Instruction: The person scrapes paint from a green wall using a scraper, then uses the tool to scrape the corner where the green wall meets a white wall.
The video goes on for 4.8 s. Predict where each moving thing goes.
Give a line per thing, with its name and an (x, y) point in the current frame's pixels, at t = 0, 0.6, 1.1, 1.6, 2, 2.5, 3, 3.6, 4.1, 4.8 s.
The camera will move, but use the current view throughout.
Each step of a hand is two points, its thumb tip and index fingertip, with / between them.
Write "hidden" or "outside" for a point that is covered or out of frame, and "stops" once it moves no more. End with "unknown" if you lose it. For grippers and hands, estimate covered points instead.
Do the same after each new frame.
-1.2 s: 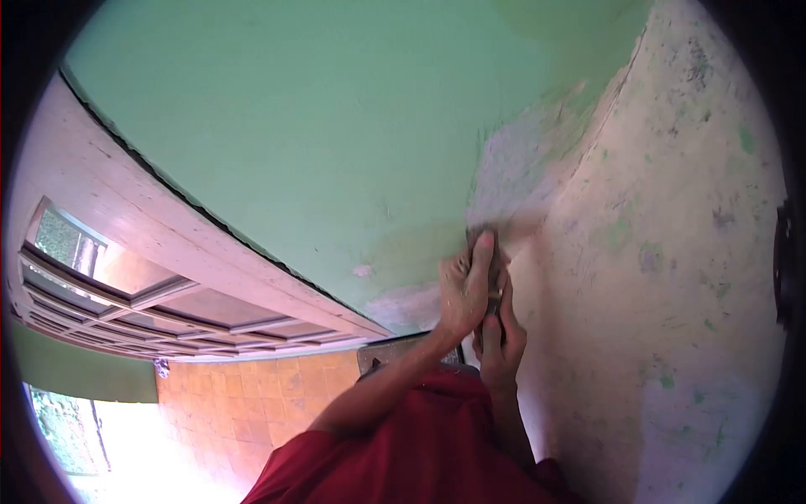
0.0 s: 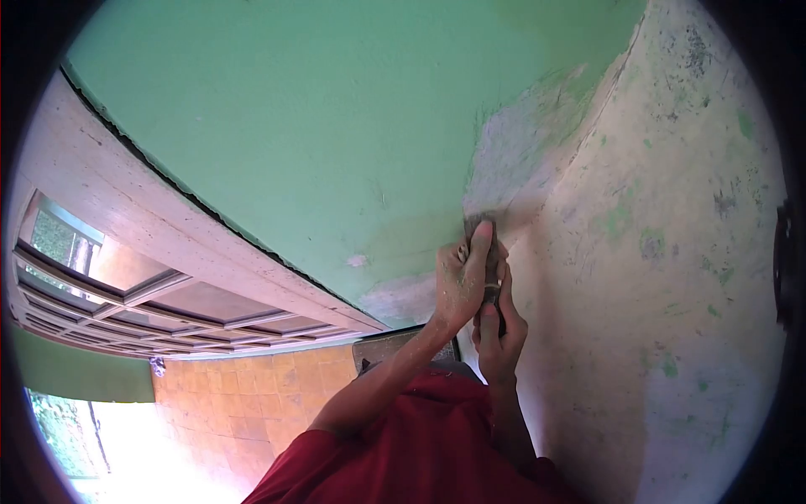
metal paint scraper with dark handle: (490, 276) (489, 268) (490, 259) (495, 255) (493, 261) (499, 257) (488, 267) (478, 329) (508, 277) (501, 250)
thin brown stick-like strip: (460, 253) (459, 247) (459, 238) (463, 232) (459, 235) (464, 230) (453, 239) (465, 292) (473, 330) (490, 304)
left hand: (485, 218)/(502, 254) (486, 210)/(501, 250) (484, 203)/(501, 245) (490, 194)/(508, 238) (491, 190)/(509, 238) (494, 178)/(517, 229) (480, 202)/(496, 245) (386, 349)/(388, 343) (485, 271)/(487, 245) (492, 238)/(503, 231)
right hand: (490, 304)/(504, 266) (489, 299)/(502, 261) (488, 296)/(501, 252) (493, 297)/(507, 253) (494, 297)/(513, 255) (500, 295)/(518, 252) (485, 304)/(502, 262) (485, 351)/(484, 318) (524, 317)/(526, 272) (517, 278)/(509, 238)

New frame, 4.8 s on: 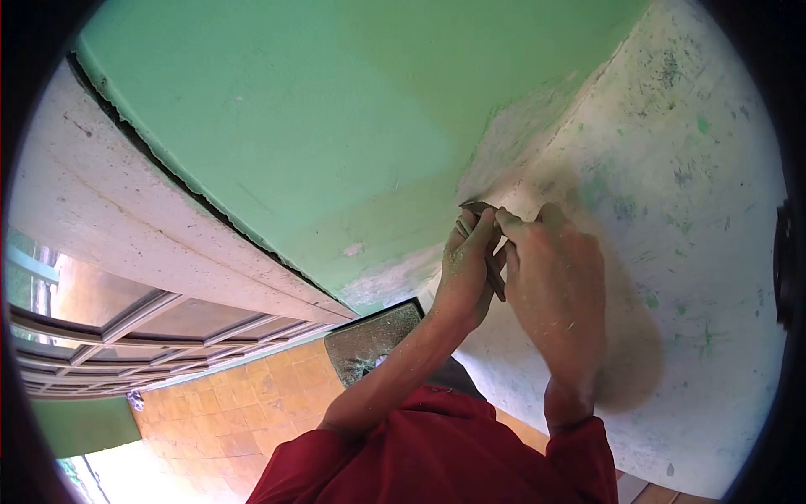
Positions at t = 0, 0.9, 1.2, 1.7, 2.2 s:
left hand: (487, 213)/(495, 206) (493, 220)/(500, 209) (491, 218)/(500, 206) (491, 219)/(494, 214) (489, 227)/(491, 223)
right hand: (522, 244)/(509, 212) (528, 253)/(517, 228) (533, 249)/(519, 221) (527, 250)/(516, 230) (521, 249)/(515, 237)

